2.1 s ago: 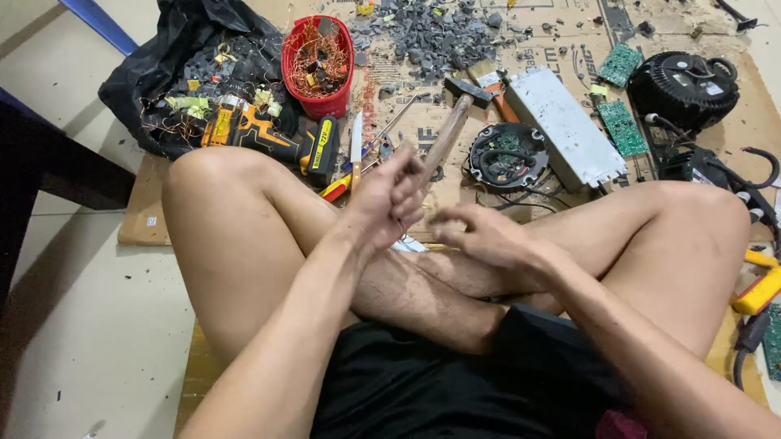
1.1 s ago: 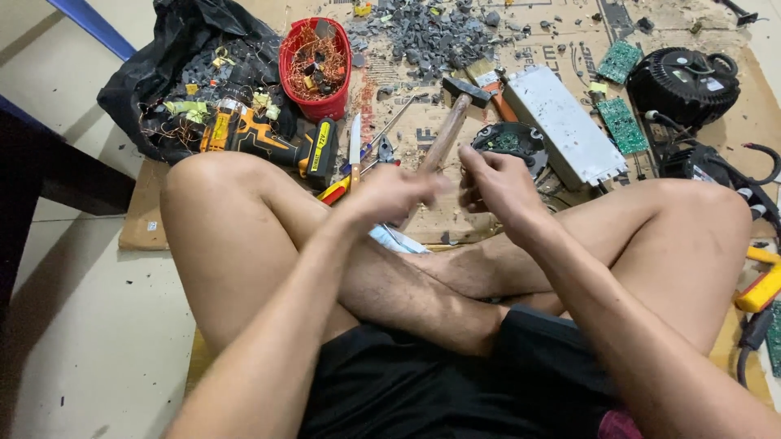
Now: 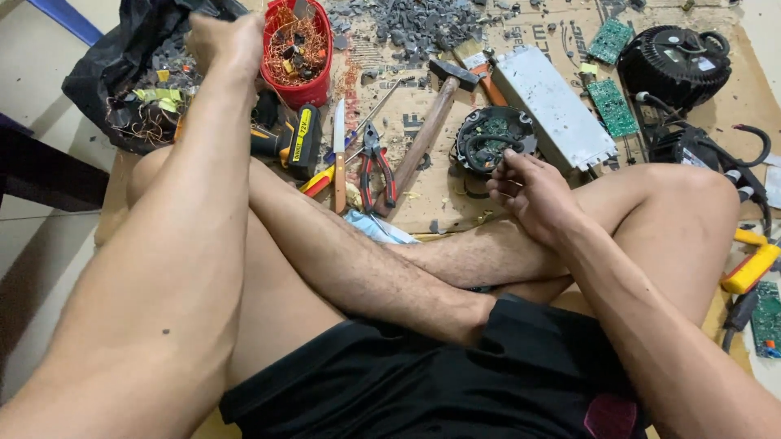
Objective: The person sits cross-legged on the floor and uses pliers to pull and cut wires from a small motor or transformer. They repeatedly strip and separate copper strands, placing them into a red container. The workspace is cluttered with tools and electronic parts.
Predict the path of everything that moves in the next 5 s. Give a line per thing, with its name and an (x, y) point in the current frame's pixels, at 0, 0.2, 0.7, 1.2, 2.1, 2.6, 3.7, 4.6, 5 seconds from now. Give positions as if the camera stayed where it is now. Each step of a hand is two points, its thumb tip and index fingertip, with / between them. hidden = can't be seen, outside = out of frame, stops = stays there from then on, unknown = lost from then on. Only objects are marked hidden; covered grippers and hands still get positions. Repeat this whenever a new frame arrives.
round black housing with green circuit board: (494, 140) (494, 140) (494, 140) (494, 157) (480, 166) (466, 185) (467, 191) (466, 185) (463, 185)
screwdriver with taped amber handle: hidden hidden hidden hidden (398, 159) (426, 205) hidden hidden hidden
knife with wooden handle: (339, 155) (339, 155) (347, 137) (356, 135) (360, 149) stops
left hand: (255, 18)/(218, 25) (282, 50)/(256, 59) (359, 186)/(357, 187) (359, 189)/(351, 177) (410, 171)/(393, 173) (428, 212)/(435, 214) (430, 208)/(423, 209) (422, 206)/(425, 209) (423, 209)/(432, 210)
right hand: (512, 151)/(505, 167) (513, 150)/(505, 165) (534, 121)/(559, 142) (501, 159)/(519, 146) (490, 163)/(517, 156) (470, 180)/(496, 165) (458, 181)/(468, 153) (465, 179)/(474, 155) (467, 181)/(479, 159)

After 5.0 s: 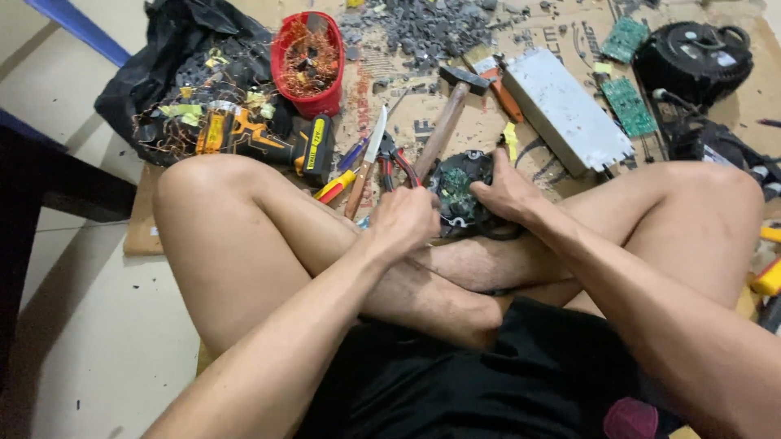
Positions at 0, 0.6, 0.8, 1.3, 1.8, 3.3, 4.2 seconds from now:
round black housing with green circuit board: (469, 190) (468, 187) (479, 147) outside (528, 53) (667, 82) (596, 92)
paintbrush with orange handle: (493, 78) (493, 78) (493, 78) (493, 78) (493, 78) (521, 66) (495, 51)
screwdriver with taped amber handle: hidden hidden (407, 165) (414, 168) (415, 168) (533, 88) (487, 57)
left hand: (431, 215)/(441, 215) (427, 200)/(436, 202) (404, 173)/(414, 168) (403, 177)/(411, 173) (414, 181)/(403, 189) (522, 115)/(515, 115) (487, 62)/(469, 80)
right hand: (475, 186)/(488, 164) (462, 178)/(489, 170) (492, 147)/(496, 154) (508, 13)/outside (537, 64)/(569, 48) (674, 87)/(672, 99) (613, 82)/(624, 96)

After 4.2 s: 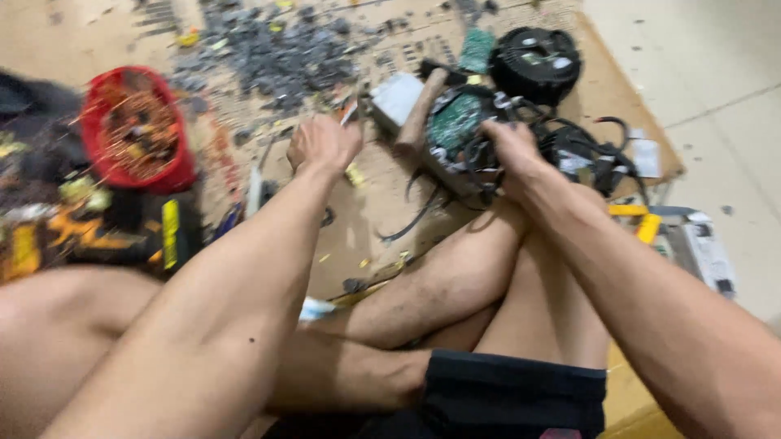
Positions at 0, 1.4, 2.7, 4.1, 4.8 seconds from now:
round black housing with green circuit board: (464, 132) (487, 137) (469, 151) (382, 248) (380, 254)
paintbrush with orange handle: (350, 112) (334, 190) (315, 142) (291, 169) (291, 169)
screwdriver with taped amber handle: (347, 116) hidden (293, 137) hidden (330, 254)
left hand: (346, 124)/(337, 139) (303, 209)/(315, 210) (298, 150)/(291, 159) (327, 261)/(332, 252) (325, 260)/(327, 251)
right hand: (474, 123)/(492, 130) (487, 138)/(511, 135) (467, 160)/(485, 148) (372, 237)/(383, 218) (376, 241)/(381, 219)

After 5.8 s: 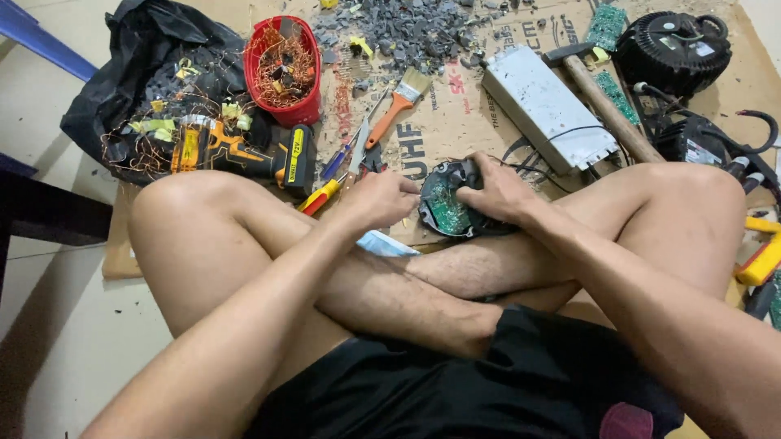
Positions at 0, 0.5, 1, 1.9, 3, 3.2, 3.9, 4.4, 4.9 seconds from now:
round black housing with green circuit board: (458, 198) (452, 210) (454, 179) (444, 205) (430, 193) (431, 193) (436, 202) (438, 202) (407, 215)
screwdriver with taped amber handle: (417, 191) hidden hidden (429, 202) (409, 189) (419, 204) (422, 212) (426, 208) (431, 204)
left hand: (414, 201)/(423, 198) (420, 207)/(417, 211) (441, 210)/(443, 207) (436, 203)/(439, 199) (415, 202)/(424, 200) (414, 211)/(426, 209) (415, 224)/(429, 213) (436, 211)/(432, 210) (431, 211)/(430, 216)
right hand: (458, 195)/(466, 165) (461, 187)/(475, 171) (485, 165)/(500, 165) (474, 172)/(503, 166) (448, 162)/(500, 156) (455, 192)/(501, 156) (459, 192)/(491, 159) (458, 189)/(487, 157) (434, 143)/(459, 133)

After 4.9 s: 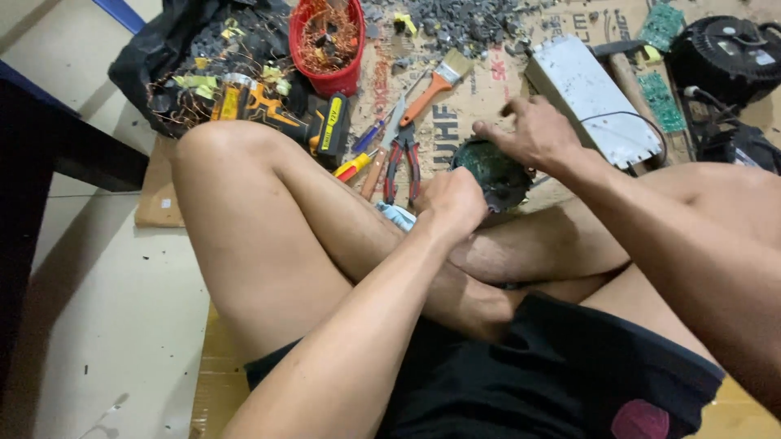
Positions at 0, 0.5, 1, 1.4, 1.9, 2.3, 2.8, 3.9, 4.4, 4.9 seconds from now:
round black housing with green circuit board: (491, 171) (516, 166) (526, 163) (515, 163) (508, 170) (499, 175) (588, 133) stops
red and black pliers: (402, 156) (402, 156) (402, 156) (402, 156) (402, 156) (402, 156) (429, 143) (464, 137) (474, 150) (488, 156)
screwdriver with taped amber handle: (476, 184) (481, 180) (481, 183) (481, 185) (463, 197) (448, 208) (448, 208) (448, 208) hidden hidden
small dark copper-wound component: hidden hidden hidden hidden hidden hidden (581, 124) (494, 116) (500, 126) (506, 141)
left hand: (468, 194)/(465, 200) (483, 196)/(485, 190) (468, 176)/(458, 174) (477, 202)/(473, 190) (441, 156)/(442, 153) (428, 171)/(431, 173) (408, 162)/(390, 149) (437, 179)/(436, 158) (447, 180)/(439, 157) (432, 170)/(439, 140)
right hand: (479, 126)/(504, 119) (525, 118)/(531, 141) (510, 121)/(517, 144) (521, 128)/(526, 150) (498, 149)/(506, 148) (503, 161)/(493, 168) (563, 134)/(576, 129) (497, 111)/(497, 107) (508, 123)/(505, 118) (514, 134)/(509, 141)

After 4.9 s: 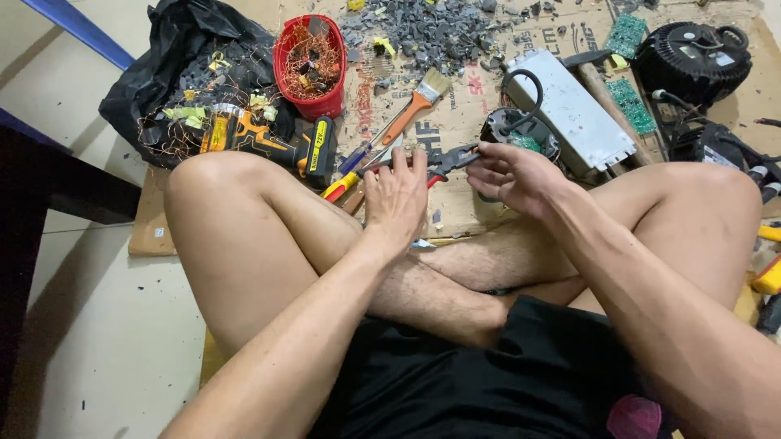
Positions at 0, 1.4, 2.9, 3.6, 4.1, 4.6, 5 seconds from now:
red and black pliers: (439, 165) (438, 148) (475, 150) (445, 169) (438, 163) (375, 141) (384, 160)
small dark copper-wound component: (476, 150) (455, 104) (479, 111) (486, 160) (491, 160) hidden hidden
left hand: (409, 182)/(413, 154) (450, 191)/(429, 173) (476, 181)/(469, 176) (414, 190)/(420, 159) (410, 167)/(428, 139) (396, 156)/(389, 144) (406, 172)/(399, 163)
right hand: (483, 143)/(480, 150) (422, 237)/(426, 197) (434, 227)/(442, 197) (494, 154)/(479, 165) (503, 160)/(494, 152) (454, 215)/(452, 197) (446, 220)/(448, 206)

